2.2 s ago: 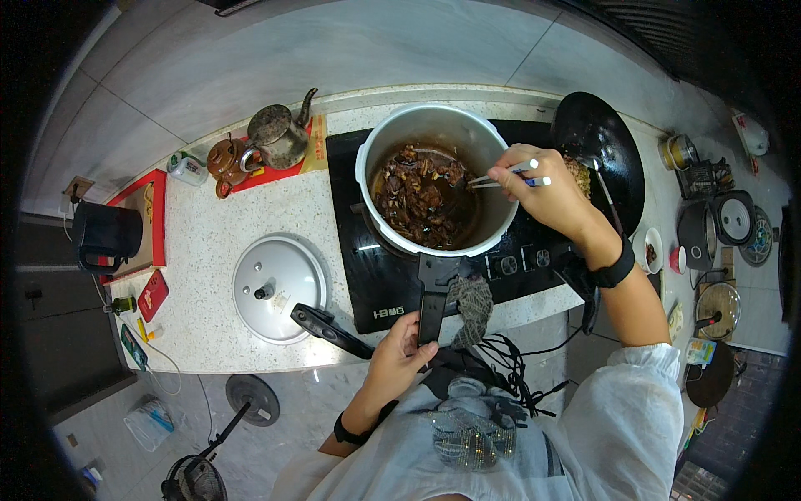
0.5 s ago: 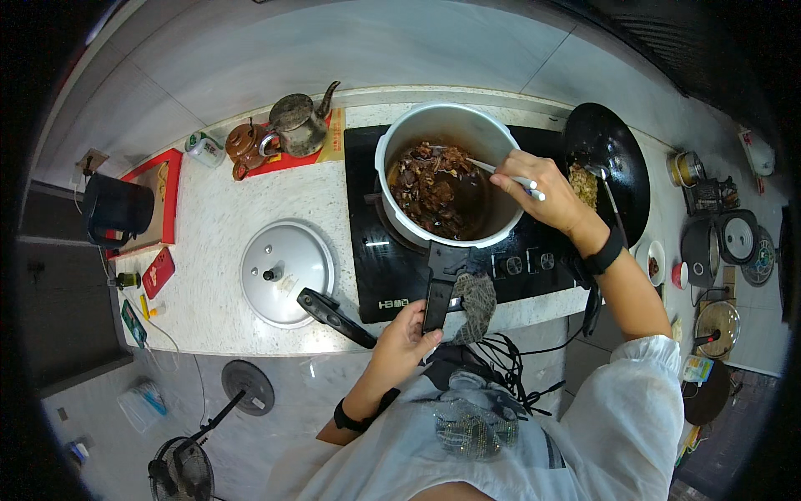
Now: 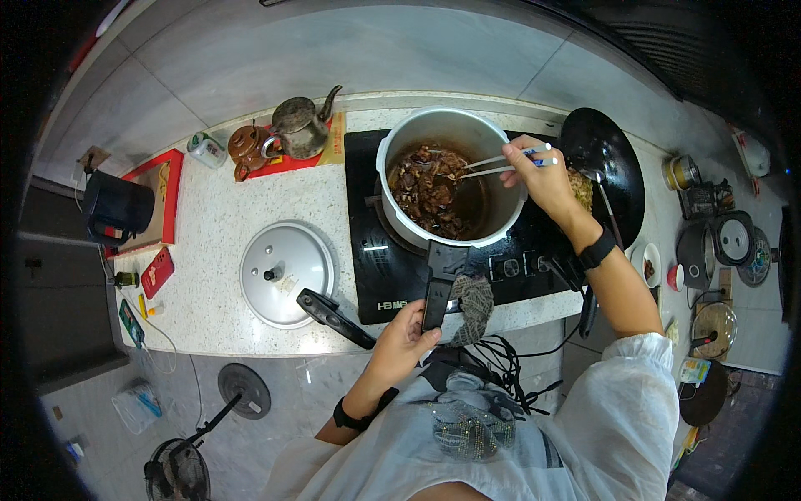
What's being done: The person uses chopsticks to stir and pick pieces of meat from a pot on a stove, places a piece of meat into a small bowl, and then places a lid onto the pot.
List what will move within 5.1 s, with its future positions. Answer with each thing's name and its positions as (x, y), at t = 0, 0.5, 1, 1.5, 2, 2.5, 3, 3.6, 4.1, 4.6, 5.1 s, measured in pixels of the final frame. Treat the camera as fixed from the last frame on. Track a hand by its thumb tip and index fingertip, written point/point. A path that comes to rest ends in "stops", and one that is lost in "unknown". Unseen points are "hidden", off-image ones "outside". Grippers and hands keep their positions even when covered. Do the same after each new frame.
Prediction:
white chopsticks with blue pattern: (506, 163) (500, 166) (485, 172) (505, 156) (502, 178) (497, 199) (521, 170) (488, 186) (536, 170) (516, 185) (529, 170)
right hand: (505, 148)/(504, 156) (494, 154)/(497, 163) (473, 164)/(483, 169) (510, 133)/(507, 149) (499, 184)/(505, 181) (496, 217)/(504, 210) (526, 141)/(523, 156) (492, 171)/(486, 175) (541, 150)/(540, 157) (518, 179)/(515, 184) (529, 154)/(528, 163)

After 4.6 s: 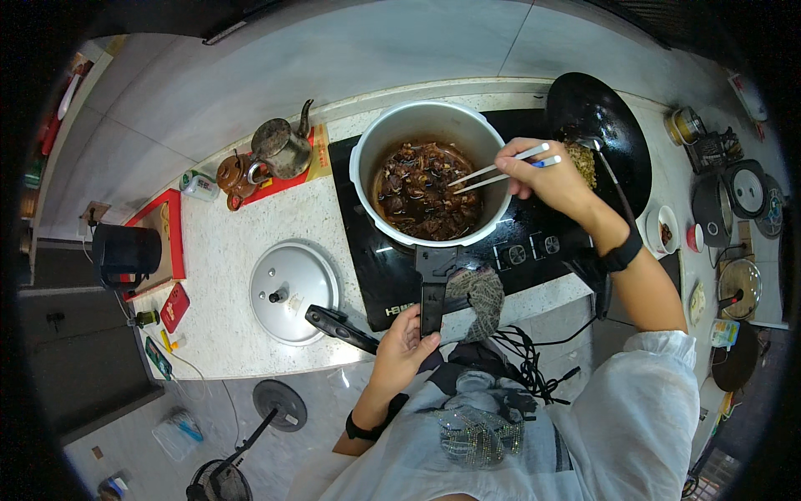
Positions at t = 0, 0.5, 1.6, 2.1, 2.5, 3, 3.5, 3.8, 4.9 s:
white chopsticks with blue pattern: (502, 170) (512, 152) (451, 174) (471, 151) (501, 139) (516, 143) (524, 152) (499, 154) (492, 172)
right hand: (502, 164)/(501, 169) (508, 135)/(510, 145) (443, 163)/(441, 169) (481, 122)/(478, 138) (508, 116)/(505, 128) (548, 116)/(539, 129) (565, 131)/(554, 142) (507, 123)/(505, 142) (487, 173)/(493, 170)

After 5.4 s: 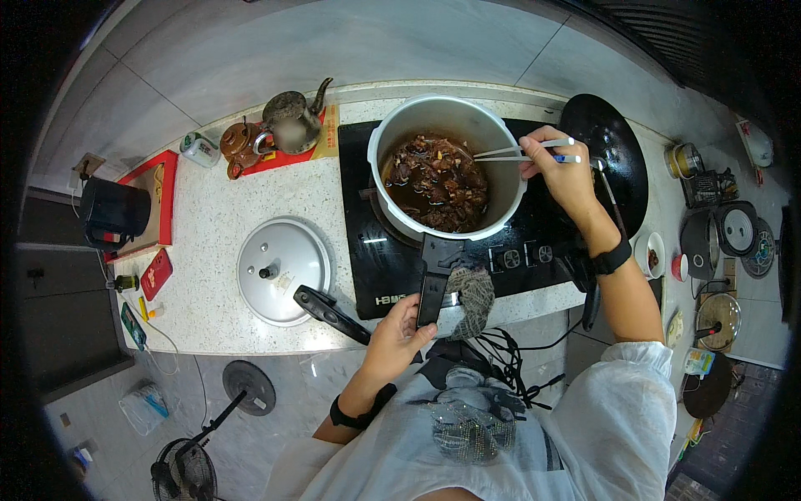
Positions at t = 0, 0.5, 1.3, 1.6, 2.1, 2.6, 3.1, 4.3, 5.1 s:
white chopsticks with blue pattern: (523, 153) (508, 154) (478, 151) (487, 150) (500, 149) (505, 144) (502, 144) (509, 166) (527, 148)
left hand: (435, 328)/(426, 297) (434, 328)/(427, 296) (435, 328)/(426, 296) (435, 330)/(427, 297) (434, 327)/(425, 295) (435, 326)/(426, 294) (435, 327)/(426, 296) (421, 323)/(414, 293) (416, 319)/(410, 290)
right hand: (522, 141)/(524, 147) (500, 143)/(504, 150) (461, 145)/(472, 145) (477, 137)/(485, 147) (499, 128)/(502, 143) (506, 122)/(510, 138) (500, 123)/(500, 135) (512, 126)/(512, 146) (520, 113)/(527, 132)

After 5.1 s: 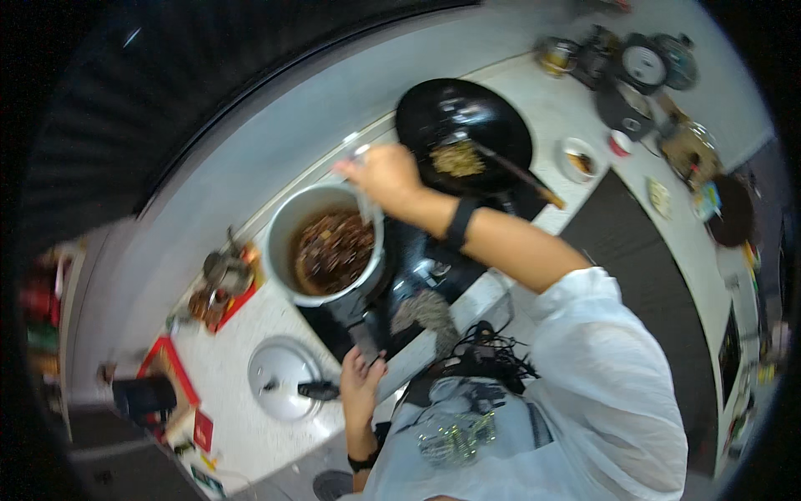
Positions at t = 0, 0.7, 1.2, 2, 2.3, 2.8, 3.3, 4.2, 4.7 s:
white chopsticks with blue pattern: (363, 188) (350, 196) (377, 174) (612, 166) (579, 173) (582, 175) (579, 177) (576, 159) (576, 157)
left hand: (380, 363)/(367, 344) (388, 359)/(374, 342) (375, 363)/(361, 345) (383, 366)/(354, 364) (431, 349)/(399, 348) (465, 347)/(435, 346) (467, 372)/(445, 374) (436, 416)/(417, 417) (450, 406)/(429, 406)
right hand: (335, 171)/(358, 175) (329, 179)/(344, 182) (389, 130)/(381, 154) (614, 166)/(610, 165) (578, 187)/(578, 182) (582, 182)/(580, 177) (578, 182)/(576, 177) (578, 171)/(574, 165) (582, 169)/(575, 159)

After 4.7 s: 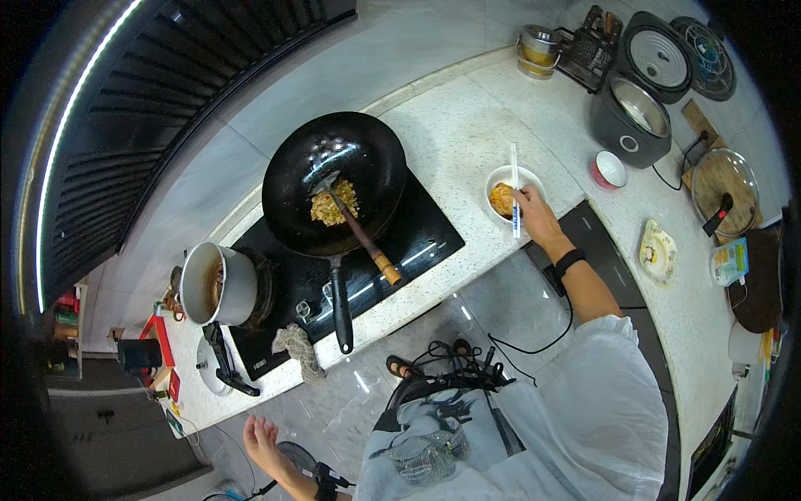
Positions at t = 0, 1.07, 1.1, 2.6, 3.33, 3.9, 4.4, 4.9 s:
pressure cooker lid with black handle: (215, 364) (215, 364) (215, 364) (164, 336) (205, 281) (207, 279) stops
left hand: (255, 421)/(252, 415) (235, 444)/(237, 438) (234, 446)/(235, 441) (227, 422)/(227, 415) (251, 373)/(248, 359) (245, 388)/(246, 377) (246, 391)/(250, 381) (249, 396)/(253, 387)
right hand: (524, 208)/(515, 193) (270, 381)/(264, 375) (256, 391)/(250, 385) (211, 376)/(212, 364) (248, 320)/(252, 310) (251, 321)/(256, 313) (241, 331)/(252, 321) (239, 332)/(250, 321)

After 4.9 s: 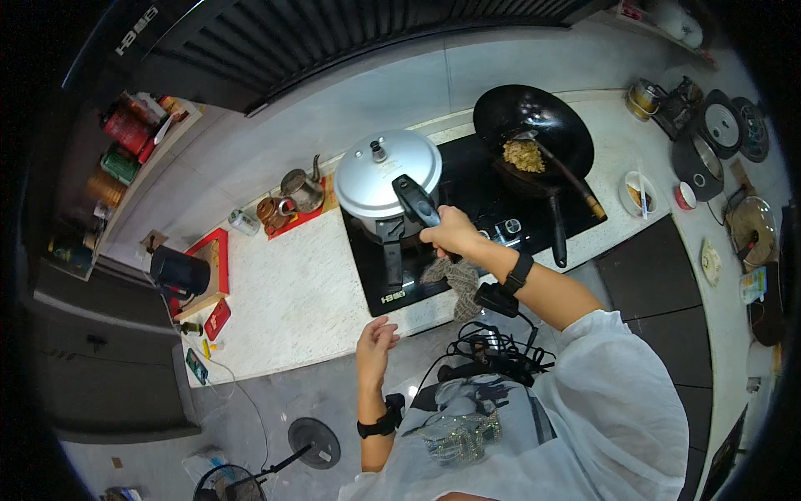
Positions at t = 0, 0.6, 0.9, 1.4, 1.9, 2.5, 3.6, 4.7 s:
square patterned dish: (710, 261) (710, 261) (710, 261) (710, 261) (710, 261) (710, 261) (708, 265) (730, 337)
left hand: (387, 327)/(386, 319) (368, 333)/(370, 326) (442, 317)/(445, 307) (631, 314)/(630, 303) (673, 274)/(670, 272) (716, 268)/(720, 266) (688, 260)/(685, 257) (691, 253)/(689, 251)
right hand: (423, 237)/(434, 230) (587, 255)/(587, 265) (658, 340)/(652, 347) (699, 384)/(692, 389) (693, 419)/(687, 423) (707, 422)/(701, 425) (706, 297)/(703, 293) (714, 388)/(710, 388)

